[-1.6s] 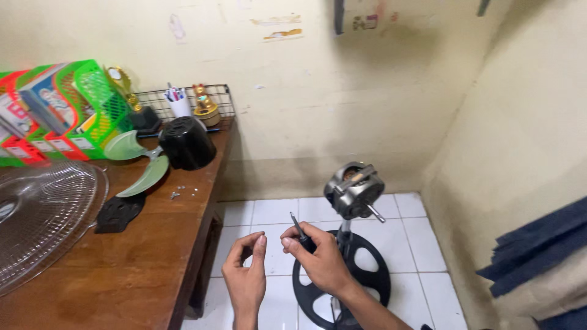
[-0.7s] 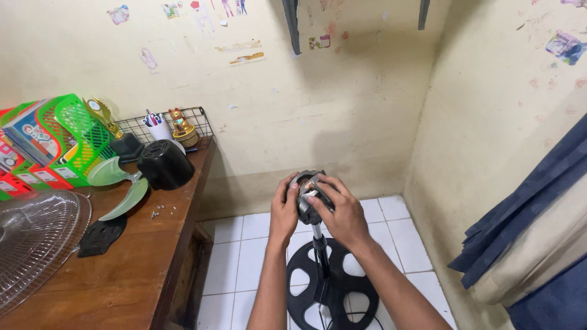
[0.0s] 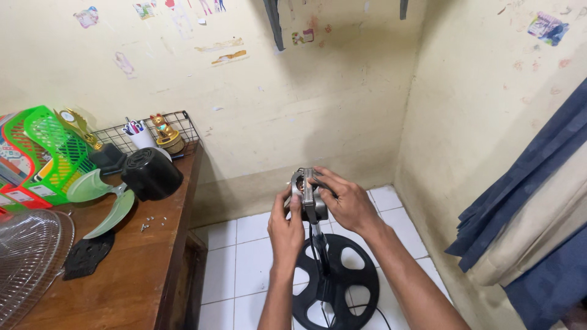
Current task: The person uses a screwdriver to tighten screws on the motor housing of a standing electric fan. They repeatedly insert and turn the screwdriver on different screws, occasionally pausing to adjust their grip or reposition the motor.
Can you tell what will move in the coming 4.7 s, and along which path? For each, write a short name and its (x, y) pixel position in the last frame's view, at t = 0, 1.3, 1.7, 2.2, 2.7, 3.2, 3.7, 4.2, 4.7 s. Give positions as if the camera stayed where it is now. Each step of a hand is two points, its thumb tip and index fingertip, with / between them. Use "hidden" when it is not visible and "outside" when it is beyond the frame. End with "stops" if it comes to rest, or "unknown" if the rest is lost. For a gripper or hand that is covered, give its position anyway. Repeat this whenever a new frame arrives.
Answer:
black-handled screwdriver: (320, 185) (351, 206) (349, 206) (347, 208) (347, 214) (347, 214) (348, 212) stops
standing fan's metal motor: (308, 193) (308, 198) (309, 199) (310, 201) (310, 202) stops
left hand: (296, 195)/(293, 190) (292, 179)/(303, 170) (293, 181)/(305, 172) (295, 182)/(307, 172) (295, 185)/(307, 176) stops
right hand: (322, 189)/(312, 177) (349, 212)/(346, 197) (349, 207)/(346, 203) (346, 206)/(345, 207) (340, 203)/(367, 227) (344, 212)/(357, 218) (344, 222)/(368, 215) (353, 194)/(354, 205) (355, 211)/(355, 209)

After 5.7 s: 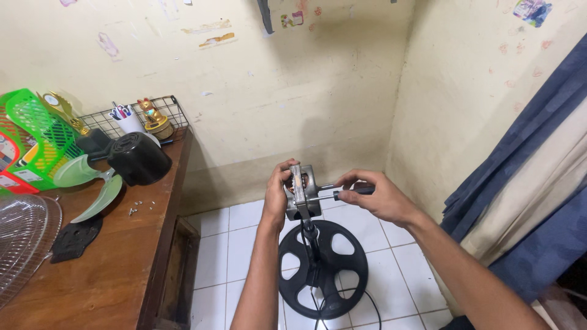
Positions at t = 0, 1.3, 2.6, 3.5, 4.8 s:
black-handled screwdriver: (338, 195) (341, 198) (337, 194) (337, 188) (338, 182)
standing fan's metal motor: (302, 191) (302, 193) (300, 185) (300, 181) (301, 178)
left hand: (286, 173)/(298, 163) (286, 176)/(297, 166) (283, 166)/(288, 155) (287, 178)/(293, 178) (293, 188)/(293, 185)
right hand: (340, 195)/(338, 189) (343, 204)/(341, 196) (340, 192)/(344, 197) (339, 183)/(344, 190) (341, 178)/(347, 185)

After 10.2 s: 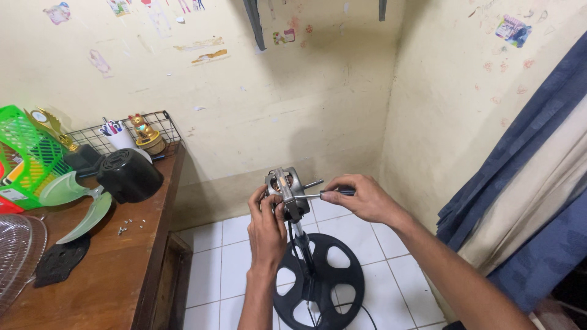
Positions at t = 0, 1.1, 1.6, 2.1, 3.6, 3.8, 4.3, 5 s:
right hand: (324, 197)/(328, 195) (326, 187)/(330, 194) (324, 194)/(326, 191) (326, 200)/(326, 192) (321, 193)/(326, 198) (320, 193)/(326, 199) (317, 182)/(319, 188) (313, 195)/(322, 200)

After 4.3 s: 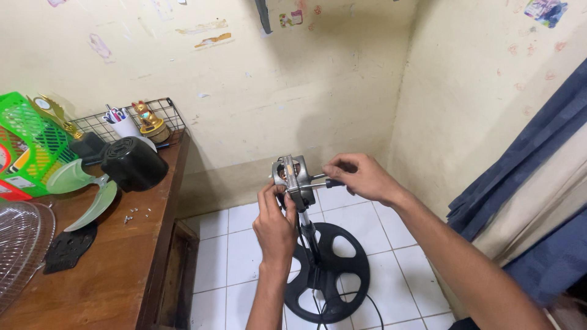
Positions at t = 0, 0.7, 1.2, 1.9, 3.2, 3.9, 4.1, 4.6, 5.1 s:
black-handled screwdriver: (330, 183) (327, 186) (329, 189) (333, 191) (352, 309) (363, 311) (364, 310) (363, 315) (364, 318)
small metal nut: hidden hidden hidden (273, 206) (331, 304) (338, 312) (339, 315) (336, 321) (339, 323)
left hand: (287, 196)/(280, 190) (283, 194)/(279, 189) (286, 189)/(279, 188) (272, 209)/(271, 209) (322, 300)/(338, 300) (337, 321)/(337, 312) (339, 323)/(337, 314) (337, 326)/(333, 317) (340, 329)/(335, 321)
right hand: (327, 171)/(329, 177) (323, 184)/(331, 190) (325, 191)/(331, 192) (328, 199)/(332, 188) (334, 311)/(336, 303) (346, 316)/(341, 320) (345, 316)/(341, 324) (346, 324)/(340, 324) (347, 326)/(341, 327)

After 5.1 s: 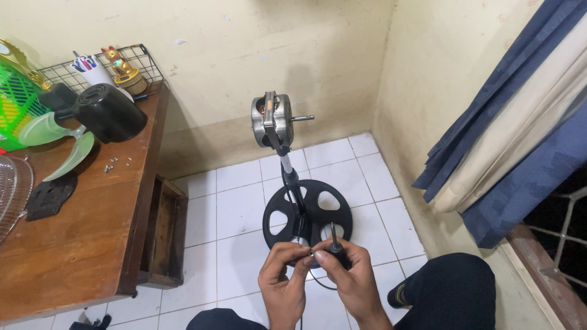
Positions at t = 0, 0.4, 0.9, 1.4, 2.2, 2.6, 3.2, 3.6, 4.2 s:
black-handled screwdriver: (336, 247) (336, 247) (338, 253) (334, 248) (331, 255) (348, 242) (332, 243) (331, 196) (289, 129)
small metal nut: (312, 252) (311, 255) (307, 253) (306, 249) (310, 244) (318, 246) (312, 248) (260, 186) hidden
left hand: (312, 256)/(309, 250) (311, 257)/(308, 251) (307, 254)/(306, 253) (304, 251)/(309, 255) (306, 251)/(310, 242) (314, 254)/(312, 243) (310, 254)/(307, 248) (259, 189)/(261, 187) (265, 135)/(264, 131)
right hand: (319, 253)/(314, 256) (319, 255)/(314, 256) (313, 258)/(310, 251) (311, 254)/(307, 248) (315, 251)/(314, 240) (326, 246)/(321, 244) (321, 249)/(315, 252) (312, 199)/(307, 199) (281, 130)/(279, 119)

